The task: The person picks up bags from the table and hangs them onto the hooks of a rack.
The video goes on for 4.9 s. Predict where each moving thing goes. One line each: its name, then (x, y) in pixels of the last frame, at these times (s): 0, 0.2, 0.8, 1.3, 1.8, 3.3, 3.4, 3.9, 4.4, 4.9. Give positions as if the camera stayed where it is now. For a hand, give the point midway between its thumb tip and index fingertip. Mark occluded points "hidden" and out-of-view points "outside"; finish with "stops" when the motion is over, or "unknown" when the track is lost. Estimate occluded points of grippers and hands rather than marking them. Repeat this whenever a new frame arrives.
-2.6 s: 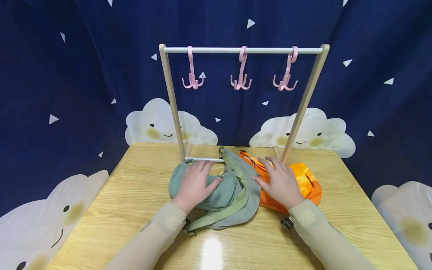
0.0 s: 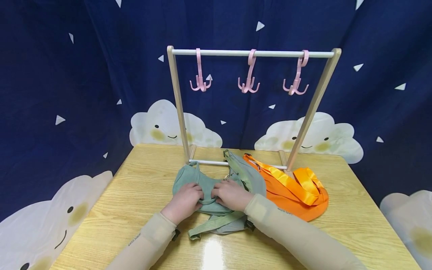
green shoulder bag: (208, 193) (208, 193) (207, 193) (208, 193) (207, 195) (201, 194) (200, 194) (197, 197) (200, 198) (208, 181)
left hand: (203, 204) (203, 204) (204, 204) (206, 196) (205, 187) (197, 161) (196, 159) (195, 146) (195, 136) (195, 125)
right hand: (217, 200) (217, 201) (216, 200) (216, 197) (212, 189) (217, 159) (217, 157) (217, 144) (219, 134) (220, 124)

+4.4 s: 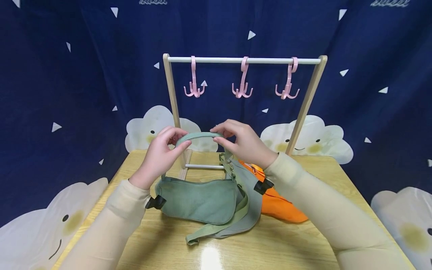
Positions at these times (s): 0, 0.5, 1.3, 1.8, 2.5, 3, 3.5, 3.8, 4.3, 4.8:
green shoulder bag: (197, 200) (205, 183) (204, 183) (201, 172) (206, 160) stops
left hand: (191, 139) (191, 129) (188, 118) (187, 108) (188, 94) (193, 93) (194, 96) (194, 97) stops
right hand: (215, 137) (215, 128) (224, 121) (219, 106) (215, 93) (214, 92) (214, 94) stops

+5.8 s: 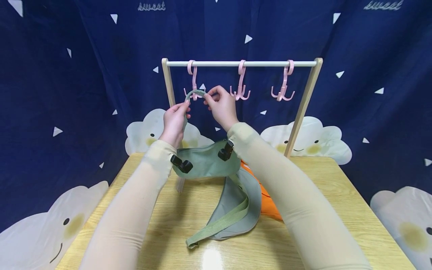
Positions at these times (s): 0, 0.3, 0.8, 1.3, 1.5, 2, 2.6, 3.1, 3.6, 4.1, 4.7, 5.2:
left hand: (191, 103) (191, 104) (193, 103) (192, 106) (190, 108) (190, 109) (188, 119) (180, 132) (192, 154) (209, 177) (222, 197) (230, 211)
right hand: (208, 96) (207, 98) (207, 97) (208, 99) (207, 101) (205, 106) (210, 117) (221, 129) (234, 147) (241, 169) (245, 189) (242, 201)

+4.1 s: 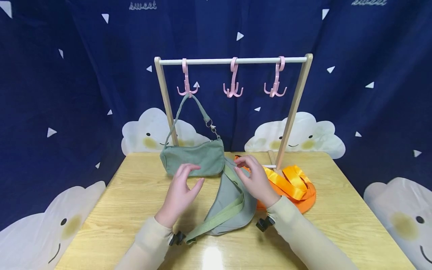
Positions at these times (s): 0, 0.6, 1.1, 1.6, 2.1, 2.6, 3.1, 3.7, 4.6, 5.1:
left hand: (204, 174) (217, 194) (225, 207) (225, 214) (225, 218) (224, 220) (224, 216) (224, 213) (217, 194) (211, 179)
right hand: (236, 165) (240, 185) (237, 197) (240, 205) (239, 207) (236, 207) (233, 208) (235, 202) (244, 180) (247, 170)

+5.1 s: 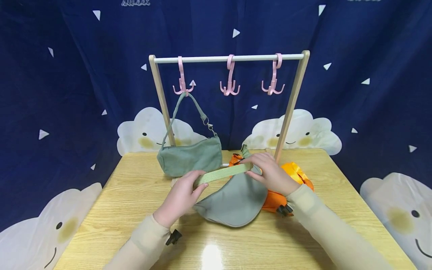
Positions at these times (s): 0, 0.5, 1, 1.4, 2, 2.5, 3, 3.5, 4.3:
gray waist bag with green strap: (236, 200) (239, 197) (240, 194) (241, 192) (240, 192) (236, 190) (230, 184) (228, 176) (226, 169)
left hand: (209, 179) (208, 164) (208, 149) (208, 138) (208, 127) (207, 120) (205, 114) (205, 107) (204, 99)
right hand: (245, 169) (247, 154) (249, 140) (250, 129) (251, 115) (254, 108) (256, 100) (255, 92) (249, 87)

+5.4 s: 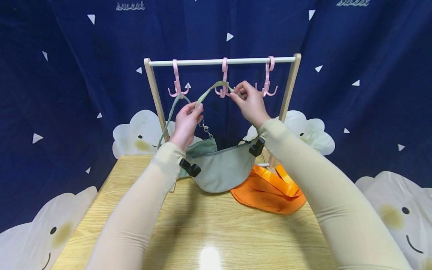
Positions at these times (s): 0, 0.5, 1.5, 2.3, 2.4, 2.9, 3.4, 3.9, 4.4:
left hand: (203, 104) (203, 106) (205, 111) (205, 116) (204, 117) (201, 122) (199, 129) (196, 134) (194, 137)
right hand: (235, 94) (235, 97) (234, 103) (236, 106) (237, 107) (242, 111) (247, 121) (250, 126) (253, 128)

